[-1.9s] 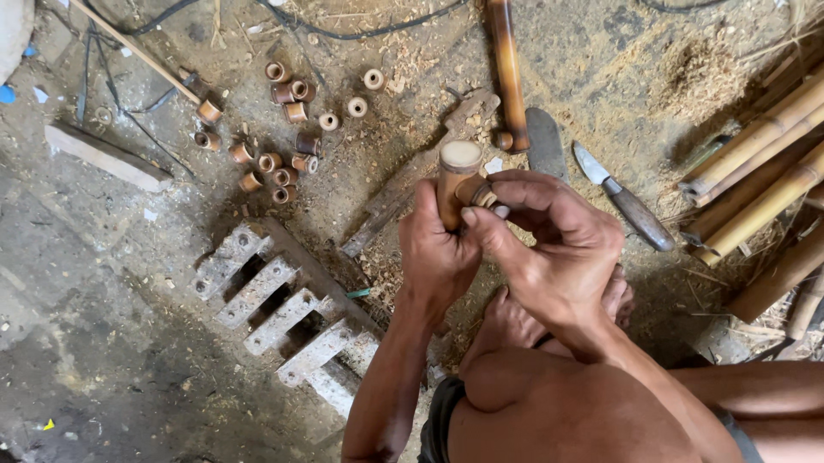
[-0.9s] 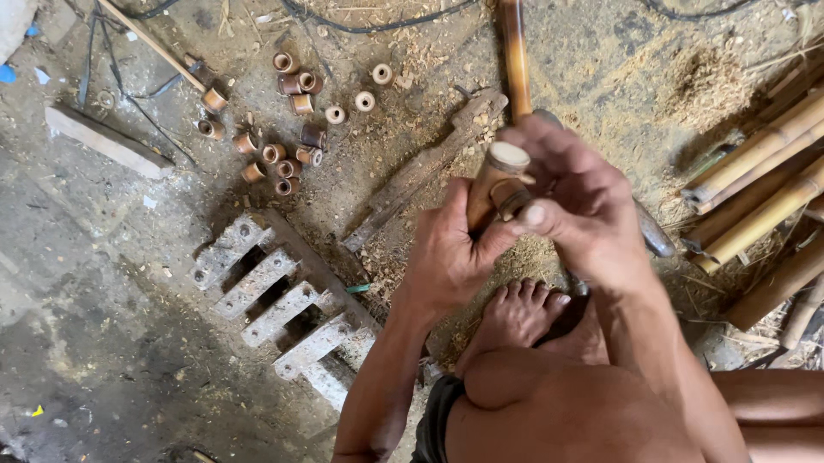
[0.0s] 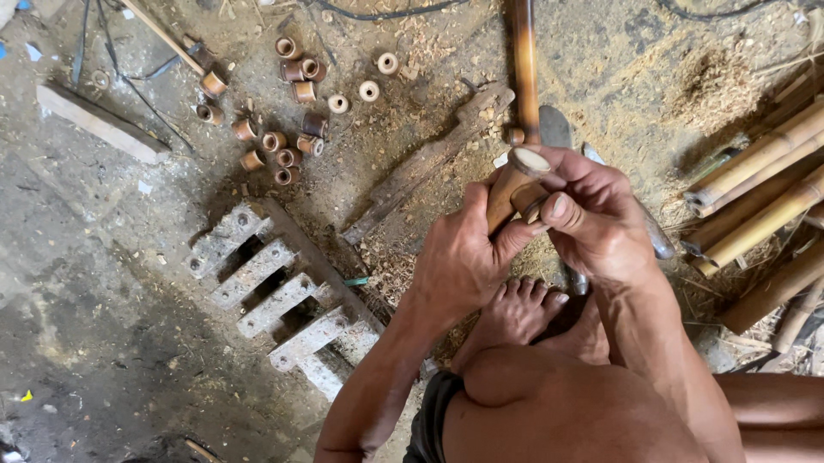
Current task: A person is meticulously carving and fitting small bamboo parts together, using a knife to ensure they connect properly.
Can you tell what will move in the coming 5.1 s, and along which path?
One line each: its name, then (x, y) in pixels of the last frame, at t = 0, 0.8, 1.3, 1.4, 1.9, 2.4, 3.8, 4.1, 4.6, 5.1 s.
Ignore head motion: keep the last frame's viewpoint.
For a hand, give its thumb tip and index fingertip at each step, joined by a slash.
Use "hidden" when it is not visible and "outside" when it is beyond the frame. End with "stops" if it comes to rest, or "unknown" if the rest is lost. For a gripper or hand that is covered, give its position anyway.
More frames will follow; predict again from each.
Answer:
long scorched bamboo tube with side hole: (503, 199) (499, 199) (505, 201) (504, 201) (495, 193) (503, 174) (457, 270) (491, 193) (501, 198) (498, 194)
small hollow bamboo plug: (530, 201) (532, 199) (541, 206) (540, 203) (528, 189) (536, 170) (542, 178) (546, 183) (529, 182) (524, 169)
left hand: (535, 225)/(493, 205) (528, 227)/(487, 195) (520, 213)/(497, 201) (527, 218)/(495, 197) (514, 204)/(493, 197) (528, 191)/(491, 167) (516, 184)/(498, 185) (526, 207)/(504, 194) (525, 211)/(502, 203) (527, 202)/(505, 193)
right hand: (547, 209)/(517, 150) (534, 229)/(542, 175) (532, 216)/(552, 197) (532, 221)/(550, 197) (523, 213)/(532, 182) (529, 194)/(532, 162) (543, 199)/(552, 167) (542, 208)/(564, 169) (530, 204)/(540, 180) (532, 185)/(530, 158)

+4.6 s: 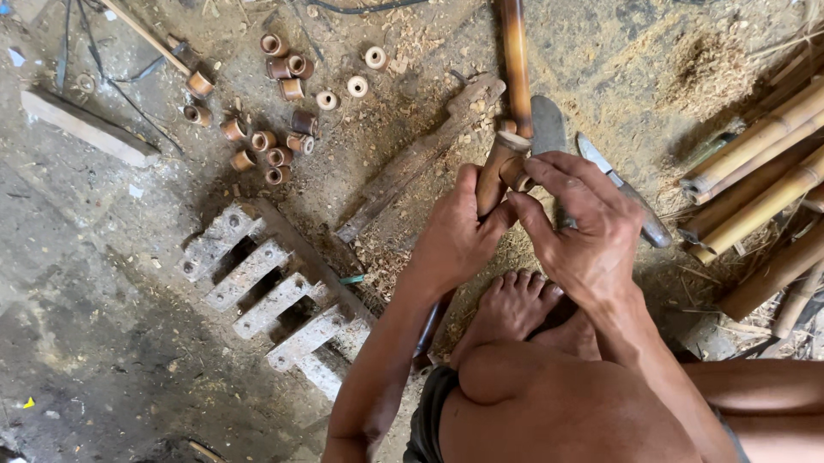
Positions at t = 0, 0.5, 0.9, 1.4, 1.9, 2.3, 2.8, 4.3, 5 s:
long scorched bamboo tube with side hole: (491, 190) (488, 187) (450, 284) (481, 201) (484, 198) (486, 193) (454, 186) (486, 177) (494, 183)
small hollow bamboo plug: (518, 174) (513, 160) (506, 161) (508, 188) (513, 184) (518, 174) (526, 165) hidden hidden
small pointed carving knife: (621, 185) (621, 185) (621, 185) (621, 185) (621, 185) (621, 185) (621, 185) (741, 194) (758, 207)
left hand: (515, 203)/(493, 196) (517, 194)/(496, 185) (518, 191)/(503, 183) (512, 209)/(499, 190) (511, 201)/(499, 193) (510, 204)/(490, 193) (500, 189)/(487, 191) (506, 173)/(487, 173) (512, 178)/(496, 173)
right hand: (519, 196)/(528, 171) (521, 176)/(517, 149) (510, 174)/(503, 148) (513, 213)/(534, 184) (518, 208)/(538, 181) (518, 197)/(533, 161) (516, 176)/(529, 159) (533, 175)/(561, 171) (582, 154)/(565, 159)

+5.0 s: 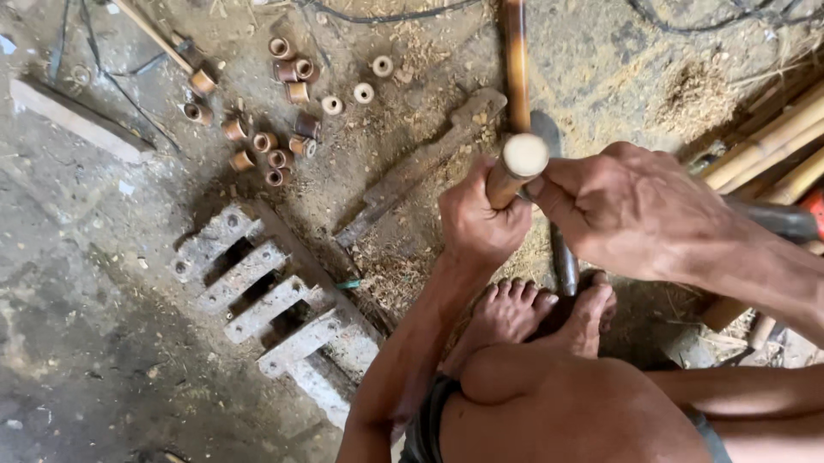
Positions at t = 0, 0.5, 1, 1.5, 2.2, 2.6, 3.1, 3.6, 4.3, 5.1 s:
long scorched bamboo tube with side hole: (503, 186) (502, 191) (503, 189) (516, 191) (462, 159) (479, 164) (481, 162) (463, 142) (488, 156) (495, 156)
small pointed carving knife: (753, 216) (758, 192) (771, 182) (794, 229) (723, 193) (717, 229) (659, 264) (542, 142) (725, 205) (525, 159)
left hand: (521, 183)/(506, 177) (515, 194)/(503, 188) (529, 184)/(508, 184) (526, 196)/(515, 193) (497, 150)/(484, 166) (508, 159)/(490, 159) (520, 158)/(505, 149) (506, 140)/(494, 156) (521, 150)/(507, 143) (512, 164)/(495, 160)
right hand: (591, 161)/(573, 166) (580, 225)/(583, 201) (575, 213)/(607, 199) (559, 211)/(553, 215) (516, 151)/(547, 186) (529, 169)/(531, 170) (531, 161)/(525, 213) (540, 177)/(530, 159) (553, 159)/(550, 112) (536, 192)/(520, 181)

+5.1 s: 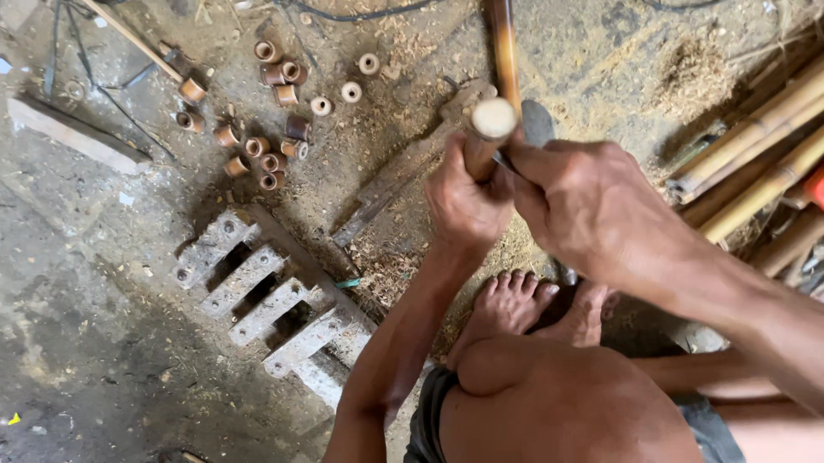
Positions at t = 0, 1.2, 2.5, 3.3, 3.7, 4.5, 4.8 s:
long scorched bamboo tube with side hole: (482, 156) (498, 191) (460, 165) (482, 181) (485, 194) (446, 129) (377, 259)
small pointed carving knife: (503, 159) (702, 287) hidden (699, 218) (662, 208) (554, 119) (574, 147)
left hand: (499, 163)/(482, 159) (557, 211)/(508, 180) (510, 171)/(499, 168) (516, 185)/(501, 156) (514, 182)/(496, 157) (469, 133)/(443, 119) (460, 153)/(454, 104)
right hand: (520, 191)/(504, 180) (553, 196)/(543, 222) (517, 159)/(512, 136) (554, 206)/(536, 190) (526, 193)/(547, 166) (575, 123)/(569, 147) (582, 157)/(580, 138)

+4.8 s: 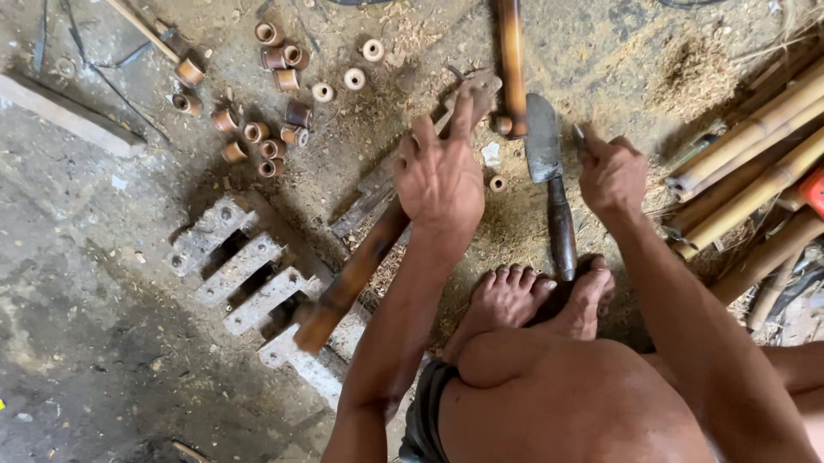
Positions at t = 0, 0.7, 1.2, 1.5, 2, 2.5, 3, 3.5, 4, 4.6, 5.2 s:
long scorched bamboo tube with side hole: (377, 247) (438, 229) (462, 241) (488, 178) (509, 194) (516, 180) (528, 169) (459, 120) (504, 129) (502, 148) (497, 155)
small hollow bamboo plug: (497, 184) (507, 155) (520, 154) (519, 165) (539, 199) (548, 185) (562, 173) (528, 202) (550, 169) (554, 173) (551, 181)
small pointed carving knife: (581, 136) (603, 179) stops
left hand: (463, 141)/(459, 90) (454, 142)/(453, 127) (488, 169)/(489, 142) (518, 196)/(497, 172) (549, 219)/(512, 196) (552, 204)/(512, 183) (558, 187)/(511, 166) outside/(407, 2) (436, 44)/(463, 47) (457, 46)/(457, 53) (442, 50)/(453, 56)
right hand: (584, 149)/(583, 130) (502, 172)/(506, 144) (515, 173)/(528, 150) (526, 182)/(529, 162) (559, 202)/(536, 136) (571, 175)/(548, 123) (591, 155)/(569, 118) (549, 210)/(525, 168) (509, 205)/(553, 167) (504, 213)/(549, 176) (506, 219)/(544, 187)

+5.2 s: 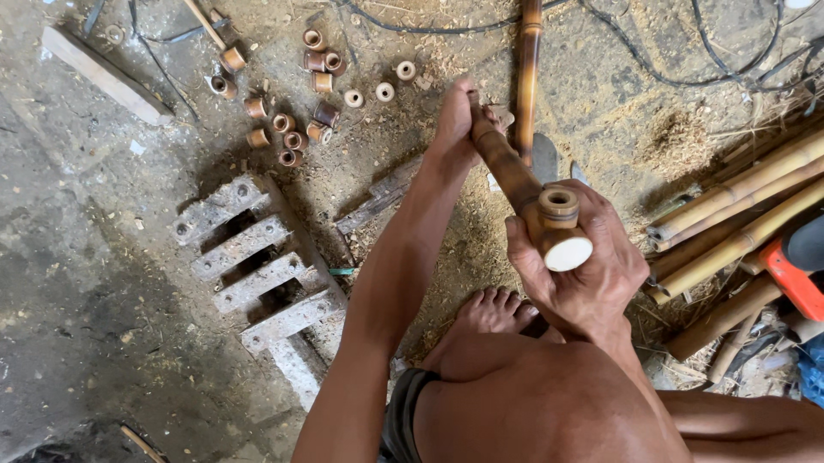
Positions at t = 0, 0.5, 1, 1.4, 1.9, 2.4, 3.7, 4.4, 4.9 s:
long scorched bamboo tube with side hole: (512, 176) (561, 132) (476, 141) (473, 122) (475, 138) (476, 141) (476, 134) (479, 138) (478, 120)
small hollow bamboo plug: (558, 206) (703, 158) (561, 227) (486, 105) (486, 124) (484, 127) (484, 122) (483, 124) (494, 98)
large broad-bladed knife: (545, 158) (545, 158) (545, 158) (547, 211) (530, 164) (497, 130) (490, 114) (489, 118) (558, 190)
left hand: (472, 83)/(481, 90) (439, 100)/(456, 91) (423, 63)/(420, 64) (487, 125)/(468, 97) (481, 146)/(472, 122) (484, 146)/(473, 125) (479, 149)/(471, 125) (485, 145)/(469, 129) (486, 136)/(471, 97)
right hand: (523, 221)/(558, 199) (665, 167)/(667, 173) (538, 231)/(543, 221) (537, 230)/(559, 213) (532, 190)/(533, 191) (503, 149)/(505, 152) (503, 141)/(505, 137) (505, 142)/(504, 137) (540, 211)/(548, 202)

